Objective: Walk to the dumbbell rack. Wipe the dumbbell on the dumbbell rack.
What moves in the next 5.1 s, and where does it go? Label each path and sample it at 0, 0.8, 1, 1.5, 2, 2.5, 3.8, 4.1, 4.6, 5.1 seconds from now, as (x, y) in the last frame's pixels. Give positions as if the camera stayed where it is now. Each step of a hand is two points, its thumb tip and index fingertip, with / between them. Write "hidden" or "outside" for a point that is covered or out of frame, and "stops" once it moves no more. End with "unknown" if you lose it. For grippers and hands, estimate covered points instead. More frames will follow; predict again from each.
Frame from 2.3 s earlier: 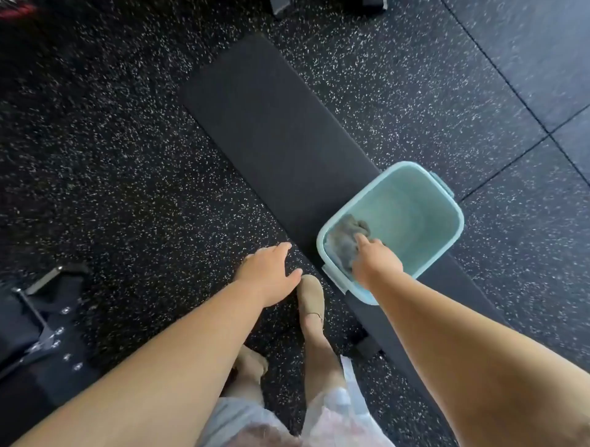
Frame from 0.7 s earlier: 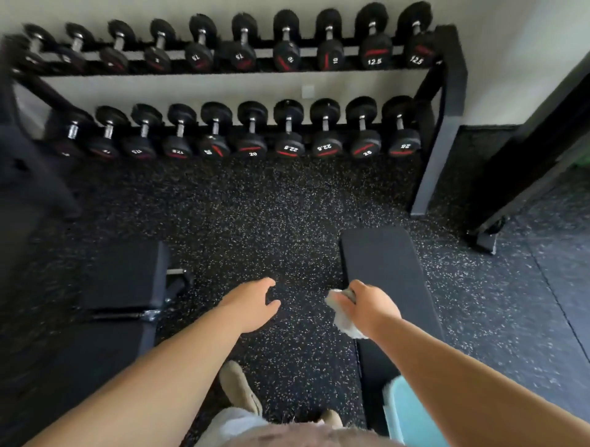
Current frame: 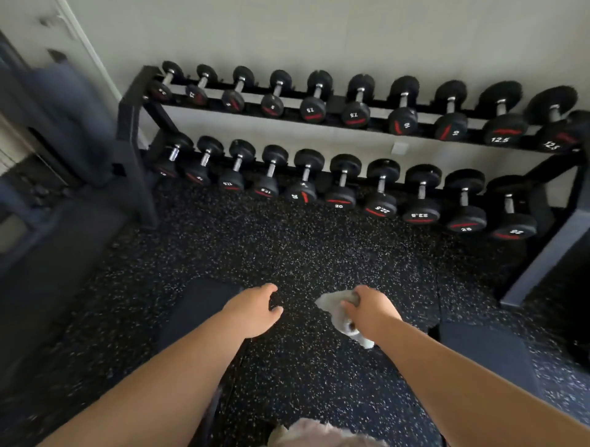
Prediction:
gray rag: (342, 314) (318, 192) (311, 181) (260, 152) (228, 133) (211, 113) (154, 92) (156, 85) (160, 82) (161, 86)
left hand: (281, 304)/(275, 284) (282, 201)/(274, 193) (273, 189)/(264, 182) (231, 161)/(225, 159) (203, 141)/(197, 141) (187, 121)/(179, 122) (131, 92)/(131, 92) (134, 82)/(134, 82) (149, 78)/(157, 74) (154, 86)/(169, 79)
right hand: (347, 301)/(353, 305) (321, 189)/(321, 183) (307, 170)/(312, 171) (262, 146)/(268, 145) (226, 125)/(232, 126) (206, 107)/(211, 108) (156, 79)/(161, 86) (162, 74)/(163, 81) (158, 81)/(166, 79) (158, 82)/(171, 85)

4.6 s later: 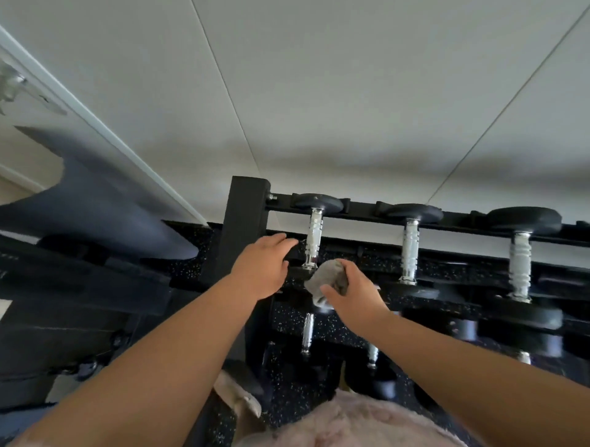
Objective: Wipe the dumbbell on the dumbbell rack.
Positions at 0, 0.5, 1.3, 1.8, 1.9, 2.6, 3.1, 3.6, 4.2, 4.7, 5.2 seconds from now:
gray rag: (325, 280) (318, 275) (313, 264) (321, 268) (317, 271) (320, 256) (315, 237) (314, 235) (314, 245) (318, 239) (297, 193)
left hand: (285, 260)/(295, 236) (281, 250)/(324, 240) (295, 265)/(309, 241) (303, 270)/(315, 242) (299, 269)/(312, 242) (306, 272)/(297, 248) (310, 269)/(291, 251) (310, 269)/(290, 250) (310, 269)/(290, 249) (310, 268)/(294, 249) (328, 249)/(306, 241)
right hand: (324, 284)/(332, 264) (314, 274)/(336, 263) (316, 257)/(312, 263) (327, 260)/(326, 264) (316, 268)/(324, 265) (306, 251)/(323, 256) (305, 226)/(316, 236) (296, 234)/(319, 233) (296, 251)/(315, 251) (321, 223)/(327, 236) (291, 198)/(296, 188)

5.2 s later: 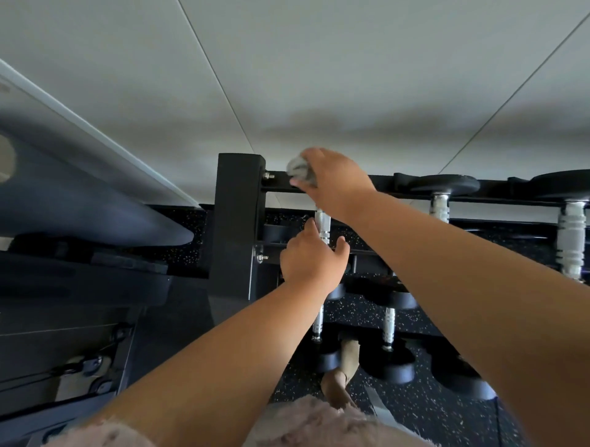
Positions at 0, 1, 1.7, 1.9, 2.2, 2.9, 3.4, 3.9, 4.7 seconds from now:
gray rag: (301, 170) (330, 159) (305, 161) (311, 162) (285, 174) (312, 158) (330, 161) (366, 211) (460, 172)
left hand: (341, 235)/(314, 226) (341, 238)/(305, 215) (340, 239)/(306, 216) (341, 239)/(307, 215) (341, 239)/(308, 215) (343, 238)/(308, 203) stops
right hand: (294, 177)/(299, 164) (330, 156)/(335, 160) (303, 154)/(305, 166) (314, 158)/(310, 167) (283, 175)/(281, 177) (316, 157)/(311, 157) (341, 160)/(333, 152) (390, 186)/(382, 194) (463, 161)/(457, 167)

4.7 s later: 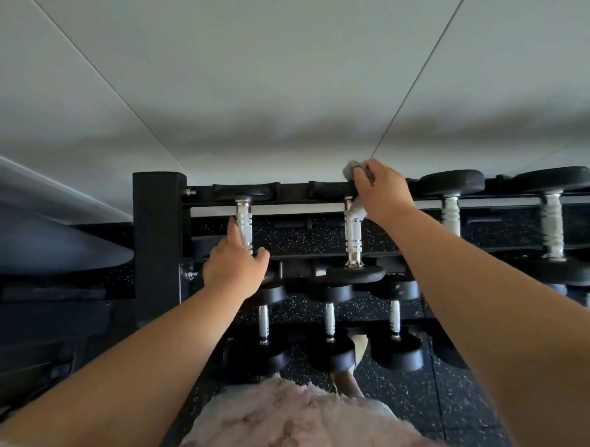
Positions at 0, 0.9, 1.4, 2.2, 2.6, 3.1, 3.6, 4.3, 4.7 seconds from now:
gray rag: (356, 180) (350, 185) (367, 192) (354, 182) (366, 186) (374, 200) (349, 218) (345, 215) (347, 227)
left hand: (262, 246)/(231, 217) (264, 244)/(239, 214) (359, 245)/(342, 223) (355, 246)/(342, 227) (357, 246)/(342, 225) (340, 224)/(344, 237) (340, 222)/(342, 237) (340, 229)/(338, 239) (359, 262)/(349, 242)
right hand: (356, 170)/(354, 175) (360, 162)/(350, 158) (371, 184)/(373, 189) (361, 182)/(358, 177) (373, 175)/(372, 188) (359, 220)/(364, 223) (353, 227)/(368, 209) (348, 215)/(353, 214) (353, 220)/(354, 221)

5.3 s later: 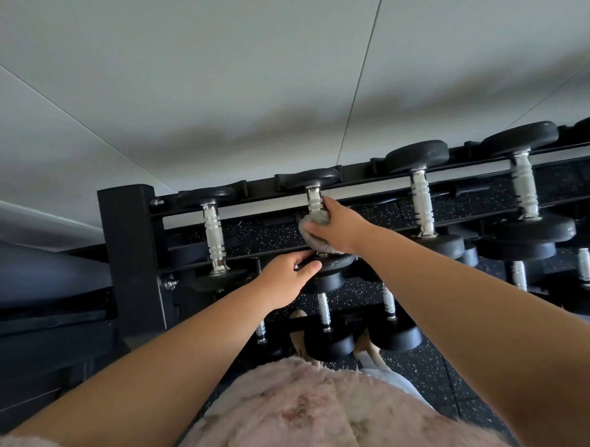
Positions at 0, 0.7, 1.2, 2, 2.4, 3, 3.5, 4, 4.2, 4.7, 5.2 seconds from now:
gray rag: (315, 232) (337, 253) (325, 264) (332, 254) (338, 270) (324, 266) (339, 270) (426, 279) (435, 262) (445, 246) (437, 249)
left hand: (318, 261)/(314, 247) (305, 237)/(335, 210) (290, 226)/(335, 208) (291, 229)/(335, 209) (307, 236)/(334, 209) (322, 232)/(326, 221) (320, 231)/(325, 223) (416, 218)/(427, 212) (453, 208)/(462, 201) (442, 217)/(421, 206) (445, 215)/(432, 205)
right hand: (303, 227)/(315, 210) (333, 250)/(349, 225) (310, 286)/(316, 248) (322, 259)/(330, 237) (341, 259)/(347, 267) (342, 246)/(322, 260) (357, 255)/(348, 267) (446, 256)/(446, 269) (464, 232)/(472, 251) (451, 236)/(460, 248) (491, 227)/(444, 244)

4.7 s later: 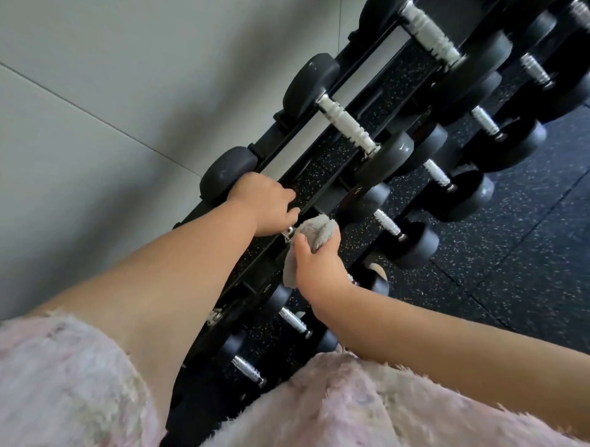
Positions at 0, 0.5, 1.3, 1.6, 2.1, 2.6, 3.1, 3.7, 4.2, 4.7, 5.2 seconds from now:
gray rag: (308, 240) (307, 243) (300, 250) (309, 242) (308, 243) (252, 155) (224, 162) (212, 186) (214, 190) (220, 187) (274, 189)
left hand: (297, 206)/(279, 204) (298, 203)/(282, 201) (297, 204)/(284, 201) (299, 203)/(287, 196) (296, 198)/(288, 191) (274, 218)/(258, 195) (301, 214)/(254, 219) (296, 214)/(247, 219) (295, 215)/(248, 220) (296, 216)/(249, 219) (299, 216)/(253, 218)
right hand: (301, 233)/(329, 226) (329, 200)/(321, 224) (303, 232)/(304, 243) (309, 207)/(312, 216) (302, 219)/(311, 216) (242, 138)/(245, 150) (215, 169)/(235, 166) (212, 182)/(227, 174) (205, 189)/(203, 188) (192, 189)/(215, 184) (252, 142)/(270, 174)

